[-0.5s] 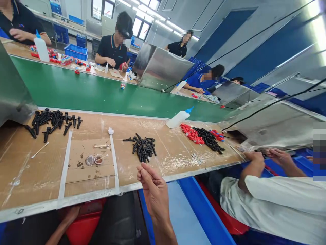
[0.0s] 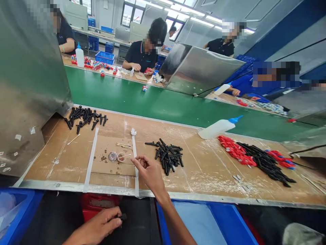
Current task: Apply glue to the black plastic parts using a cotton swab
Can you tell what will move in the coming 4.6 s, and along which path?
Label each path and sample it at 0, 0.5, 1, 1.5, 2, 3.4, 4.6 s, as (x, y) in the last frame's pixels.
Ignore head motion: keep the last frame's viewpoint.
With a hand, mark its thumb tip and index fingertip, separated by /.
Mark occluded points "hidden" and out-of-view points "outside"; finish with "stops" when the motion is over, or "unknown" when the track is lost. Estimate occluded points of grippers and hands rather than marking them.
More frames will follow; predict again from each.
black plastic part: (123, 217) (109, 181) (113, 172) (121, 180) (124, 184) stops
wooden cotton swab: (127, 158) (130, 155) (126, 174) (131, 178) (132, 182) stops
left hand: (121, 217)/(118, 225) (109, 179)/(114, 184) (126, 176)/(123, 173) (132, 180)/(133, 179) (129, 183)/(133, 184) (129, 185)/(129, 192) (132, 185)/(133, 193)
right hand: (135, 159)/(135, 160) (141, 151)/(140, 147) (134, 174)/(137, 164) (134, 186)/(140, 174) (135, 188)/(143, 176) (134, 195)/(143, 182) (135, 192)/(140, 187)

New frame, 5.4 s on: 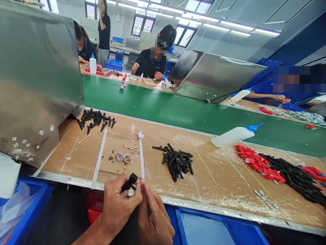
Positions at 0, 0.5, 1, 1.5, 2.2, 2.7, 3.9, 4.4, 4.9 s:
black plastic part: (130, 182) (126, 179) (127, 179) (122, 181) (129, 187) (119, 177) (117, 171) stops
wooden cotton swab: (140, 180) (137, 179) (136, 180) (134, 178) (137, 184) (139, 180) (131, 154) stops
left hand: (138, 185)/(139, 188) (139, 184)/(140, 185) (138, 184)/(137, 185) (135, 183)/(135, 185) (134, 187)/(136, 190) (120, 177)/(121, 178) (117, 167)/(121, 175) stops
right hand: (141, 194)/(145, 186) (140, 196)/(145, 183) (140, 196)/(143, 184) (141, 191)/(145, 180) (140, 196)/(145, 187) (146, 184)/(146, 180) (133, 155)/(130, 151) (136, 155)/(134, 152) (136, 155)/(136, 153)

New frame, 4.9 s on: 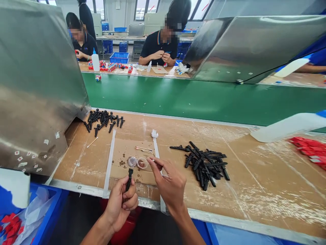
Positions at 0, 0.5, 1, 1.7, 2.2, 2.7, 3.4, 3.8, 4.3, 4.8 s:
black plastic part: (129, 180) (130, 180) (118, 175) hidden hidden hidden hidden hidden hidden hidden
black plastic part: (176, 148) (176, 148) (176, 148) (176, 148) (173, 145) (148, 201) (127, 187) (128, 186) stops
wooden cotton swab: (146, 160) (146, 162) (147, 163) hidden hidden hidden (147, 164) (145, 162) (150, 164) (148, 170)
left hand: (128, 176)/(133, 184) (128, 176)/(133, 185) (118, 171)/(123, 177) (110, 116)/(107, 114) (129, 192)/(130, 192) (148, 203)/(149, 203) (128, 181)/(127, 194) (128, 179)/(128, 191) stops
right hand: (150, 162)/(149, 159) (150, 162)/(150, 160) (150, 164)/(150, 158) (208, 182)/(207, 173) (178, 144)/(171, 145) (155, 222)/(155, 225) (153, 166)/(152, 160) (148, 164)/(147, 161) (154, 167)/(155, 164) (153, 175)/(154, 171)

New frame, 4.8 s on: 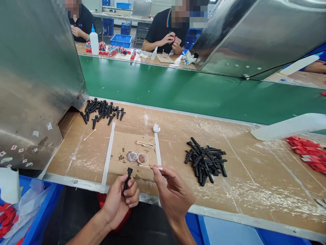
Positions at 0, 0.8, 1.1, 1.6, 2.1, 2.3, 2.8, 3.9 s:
black plastic part: (127, 180) (127, 181) (127, 181) (127, 181) (127, 181) (126, 182) (125, 204) (126, 210)
wooden cotton swab: (150, 167) (140, 172) (140, 173) (141, 174) (140, 173) (150, 165) (151, 186) (153, 172)
left hand: (128, 174)/(129, 186) (128, 174)/(129, 186) (127, 174)/(129, 186) (128, 176)/(129, 187) (128, 175)/(129, 187) (127, 175)/(128, 187) (126, 200)/(127, 217) (126, 206)/(127, 225)
right hand: (154, 172)/(156, 168) (144, 176)/(144, 174) (143, 176)/(143, 174) (144, 177)/(143, 175) (144, 179)/(143, 177) (154, 169)/(154, 165) (155, 190)/(158, 178) (162, 178)/(161, 167)

